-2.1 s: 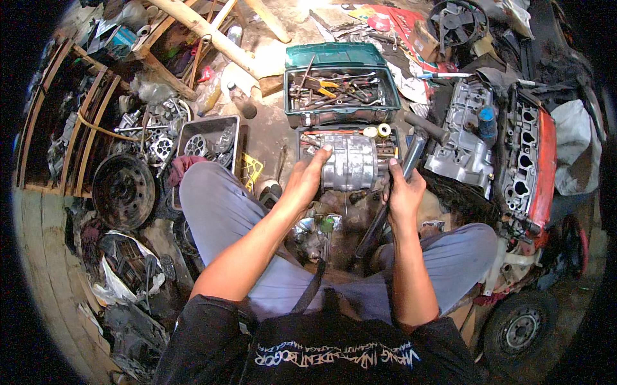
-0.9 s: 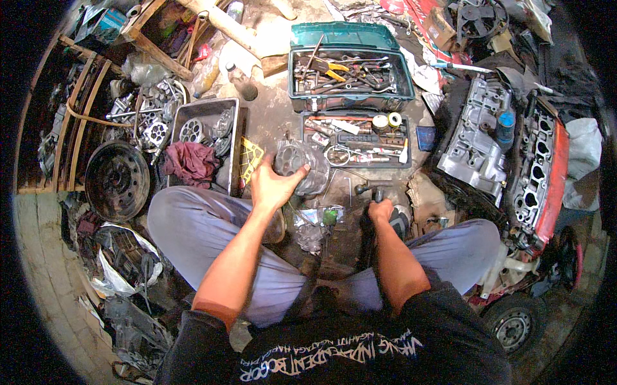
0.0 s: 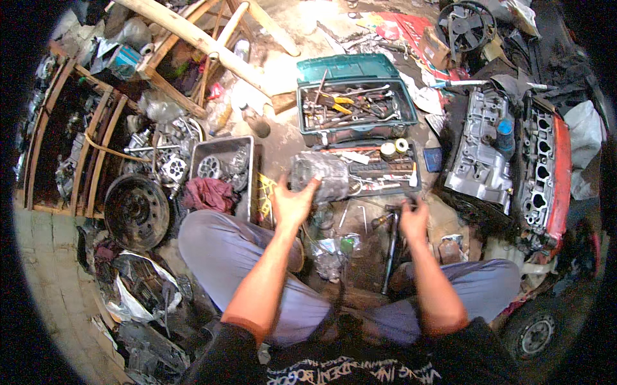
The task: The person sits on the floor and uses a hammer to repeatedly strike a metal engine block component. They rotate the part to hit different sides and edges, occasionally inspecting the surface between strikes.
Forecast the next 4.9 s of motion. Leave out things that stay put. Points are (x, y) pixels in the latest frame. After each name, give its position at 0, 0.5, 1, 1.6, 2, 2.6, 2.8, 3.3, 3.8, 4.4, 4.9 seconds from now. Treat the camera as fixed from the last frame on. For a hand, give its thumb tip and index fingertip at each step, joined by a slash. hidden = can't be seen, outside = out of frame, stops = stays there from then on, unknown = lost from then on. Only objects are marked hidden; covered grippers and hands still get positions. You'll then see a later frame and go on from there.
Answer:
silver cylindrical engine block component: (320, 177) (348, 172) (373, 135) (379, 179) (355, 174) (349, 179) (346, 182) (353, 172) (330, 93) (345, 33) (341, 51)
left hand: (318, 179)/(292, 168) (323, 173)/(325, 168) (347, 138)/(351, 119) (306, 146)/(361, 111) (341, 148)/(368, 125) (327, 148)/(363, 118) (294, 155)/(357, 118) (285, 147)/(349, 120) (181, 81)/(283, 15) (273, 20)/outside (304, 49)/(304, 42)
right hand: (404, 200)/(409, 195) (400, 168)/(411, 148) (417, 138)/(413, 132) (417, 221)/(416, 138) (372, 231)/(400, 155) (385, 233)/(402, 160) (411, 225)/(431, 151) (458, 227)/(474, 171) (502, 166)/(513, 66) (464, 64)/(425, 43) (403, 51)/(392, 49)

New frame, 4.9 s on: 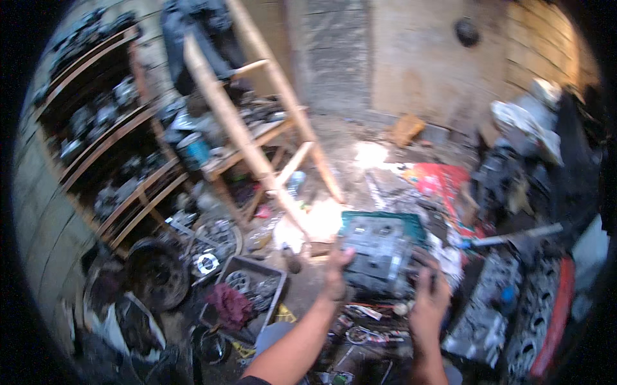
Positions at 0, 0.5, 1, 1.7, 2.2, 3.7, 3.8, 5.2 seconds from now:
silver cylindrical engine block component: (376, 256) (358, 254) (381, 271) (415, 286) (413, 295) (424, 301) (425, 300) (345, 323)
hammer with metal pipe handle: (387, 373) (387, 373) (387, 373) (387, 373) (387, 373) (387, 373) (387, 373) (378, 384)
left hand: (349, 251)/(351, 232) (330, 248)/(344, 226) (361, 252)/(371, 235) (374, 316)/(411, 265) (392, 333)/(408, 277) (411, 292)/(401, 253) (413, 290)/(402, 253) (353, 318)/(335, 298)
right hand: (421, 266)/(415, 258) (405, 265)/(397, 255) (432, 272)/(421, 259) (449, 289)/(443, 261) (446, 306)/(448, 265) (461, 284)/(438, 270) (461, 283)/(440, 269) (378, 378)/(393, 371)

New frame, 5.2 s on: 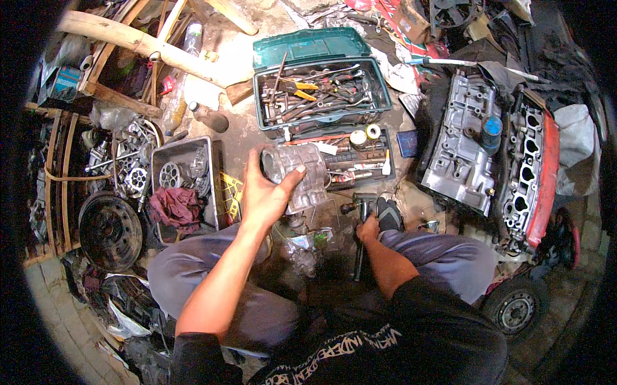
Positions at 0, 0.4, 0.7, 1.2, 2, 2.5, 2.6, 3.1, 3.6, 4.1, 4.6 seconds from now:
silver cylindrical engine block component: (295, 177) (316, 152) (318, 119) (273, 93) (299, 106) (297, 151) (297, 153) (290, 153) (283, 151) (278, 148) (281, 145)
hammer with metal pipe handle: (362, 234) (357, 218) (389, 208) (439, 187) (404, 209) (359, 225) (357, 225) (351, 221) (338, 226) (362, 237) (364, 252)
left hand: (302, 169)/(271, 147) (320, 141)/(289, 112) (302, 95)/(264, 44) (271, 76)/(223, 36) (315, 97)/(273, 32) (318, 151)/(303, 94) (319, 156)/(303, 102) (309, 156)/(291, 102) (300, 150)/(280, 97) (292, 139)/(270, 89) (296, 137)/(272, 86)
right hand: (359, 225)/(372, 213) (362, 181)/(354, 185) (414, 157)/(387, 174) (424, 154)/(427, 122) (391, 185)/(390, 150) (354, 224)/(355, 199) (354, 226)/(353, 202) (349, 225)/(346, 199) (339, 227)/(333, 199) (357, 229)/(355, 204) (347, 231)/(347, 208)

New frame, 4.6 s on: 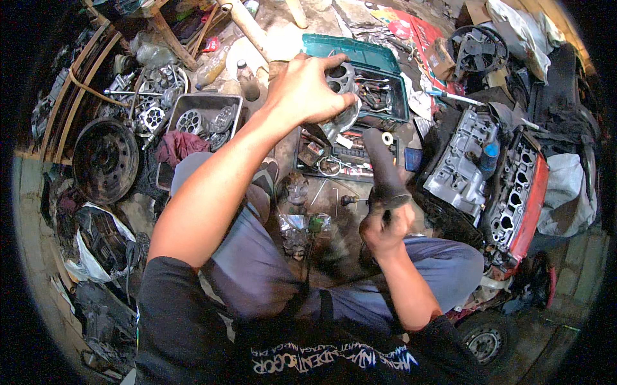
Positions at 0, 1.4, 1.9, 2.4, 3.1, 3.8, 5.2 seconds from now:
silver cylindrical engine block component: (333, 102) (328, 93) (320, 99) (320, 101) (322, 98) (341, 102) (387, 121)
hammer with metal pipe handle: (384, 204) (369, 172) (377, 176) (389, 191) (371, 181) (412, 174) (435, 153)
left hand: (349, 97)/(340, 57) (343, 97)/(333, 56) (332, 94)/(321, 57) (334, 91)/(319, 56) (336, 92)/(320, 56) (344, 82)/(339, 53) (393, 93)/(390, 69)
right hand: (370, 186)/(380, 157) (364, 177)/(375, 145) (373, 177)/(380, 154) (384, 183)/(389, 159) (367, 184)/(376, 152) (409, 158)/(413, 146) (418, 130)/(416, 125)

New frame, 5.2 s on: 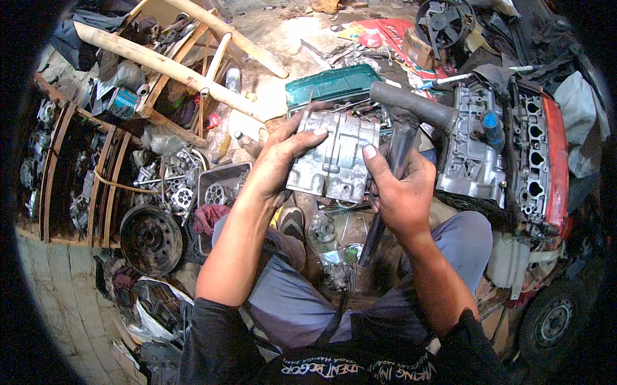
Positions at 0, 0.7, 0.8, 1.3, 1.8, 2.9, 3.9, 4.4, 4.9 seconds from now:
silver cylindrical engine block component: (335, 156) (346, 152) (347, 151) (343, 151) (347, 153) (370, 160) (359, 165) (323, 154) (314, 153)
hammer with metal pipe handle: (395, 164) (404, 162) (404, 162) (401, 163) (406, 162) (415, 180) (417, 175) (393, 207) (380, 211)
left hand: (322, 133)/(326, 106) (340, 137)/(323, 93) (341, 139)/(321, 92) (338, 141)/(316, 90) (336, 132)/(326, 104) (345, 125)/(349, 128) (357, 131)/(357, 131) (334, 142)/(300, 108) (328, 141)/(293, 107)
right hand: (366, 152)/(367, 146) (379, 151)/(377, 158) (378, 150)/(377, 156) (376, 150)/(375, 155) (380, 148)/(381, 164) (409, 139)/(409, 158) (392, 161)/(391, 163) (389, 211)/(393, 187) (376, 215)/(375, 190)

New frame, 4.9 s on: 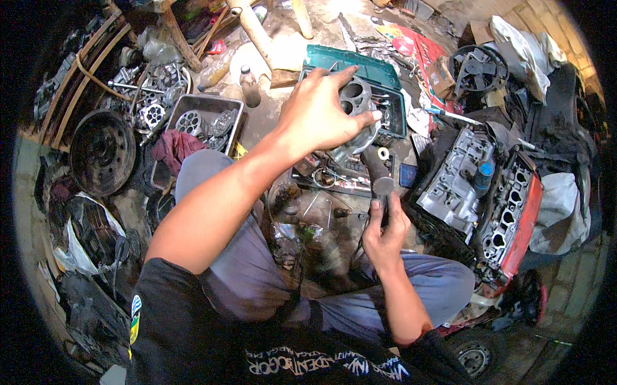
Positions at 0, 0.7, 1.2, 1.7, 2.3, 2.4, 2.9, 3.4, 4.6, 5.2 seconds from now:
silver cylindrical engine block component: (348, 121) (347, 115) (346, 110) (344, 98) (336, 97) (339, 98) (346, 102) (338, 86) (311, 73) (338, 87)
hammer with metal pipe handle: (381, 204) (385, 215) (382, 222) (365, 190) (388, 192) (389, 221) (384, 198) (374, 228) (500, 285) (522, 165)
left hand: (370, 117)/(348, 68) (369, 118)/(347, 68) (366, 107)/(347, 59) (360, 106)/(336, 56) (350, 94)/(323, 48) (356, 97)/(329, 50) (358, 97)/(332, 48) (346, 75)/(314, 37) (299, 55)/(280, 24) (332, 73)/(305, 36)
right hand: (374, 206)/(386, 182) (376, 212)/(391, 184) (373, 202)/(390, 177) (366, 192)/(380, 167) (381, 187)/(402, 164) (379, 194)/(402, 171) (373, 184)/(395, 157) (392, 203)/(376, 209) (478, 298)/(477, 265) (526, 169)/(498, 172)

